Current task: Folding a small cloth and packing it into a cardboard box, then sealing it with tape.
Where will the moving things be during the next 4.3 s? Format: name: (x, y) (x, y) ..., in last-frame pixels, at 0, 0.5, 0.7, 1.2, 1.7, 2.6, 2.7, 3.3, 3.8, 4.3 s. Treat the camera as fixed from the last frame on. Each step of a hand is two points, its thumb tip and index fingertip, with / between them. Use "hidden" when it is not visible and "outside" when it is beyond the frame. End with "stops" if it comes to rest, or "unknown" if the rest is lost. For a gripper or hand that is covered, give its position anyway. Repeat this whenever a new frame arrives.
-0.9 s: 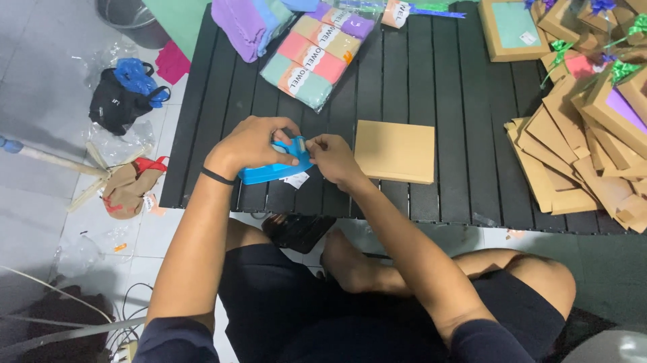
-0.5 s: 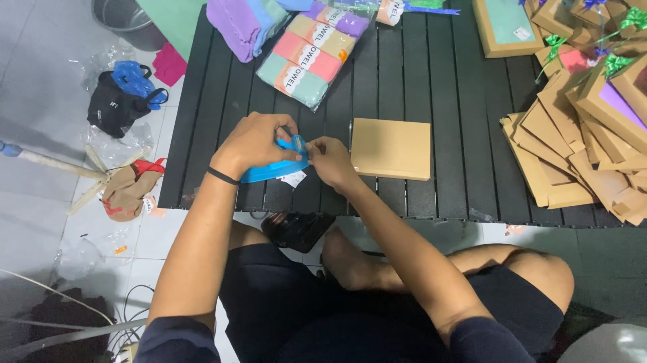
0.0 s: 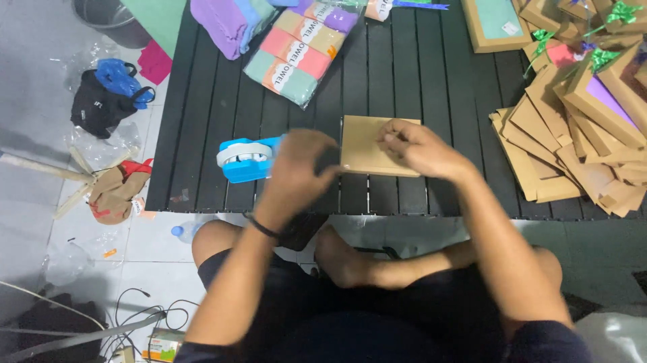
strip of clear tape: (384, 146) (381, 162) (379, 162) (378, 164) (379, 166) (379, 167) (379, 167) hidden hidden hidden
left hand: (341, 169)/(333, 143) (369, 168)/(369, 157) (370, 168)/(373, 161) (366, 171)/(378, 167) (369, 173)/(375, 171) (366, 175)/(378, 175) (366, 175)/(378, 175) (376, 175)/(381, 163) (376, 176)/(368, 153) (372, 174)/(351, 163)
right hand: (387, 138)/(381, 143) (388, 156)/(391, 166) (386, 158)/(388, 166) (384, 161)/(382, 155) (385, 158)/(388, 168) (386, 162)/(388, 158) (385, 161)/(390, 156) (421, 151)/(436, 149) (429, 173)/(423, 162) (433, 176)/(417, 163)

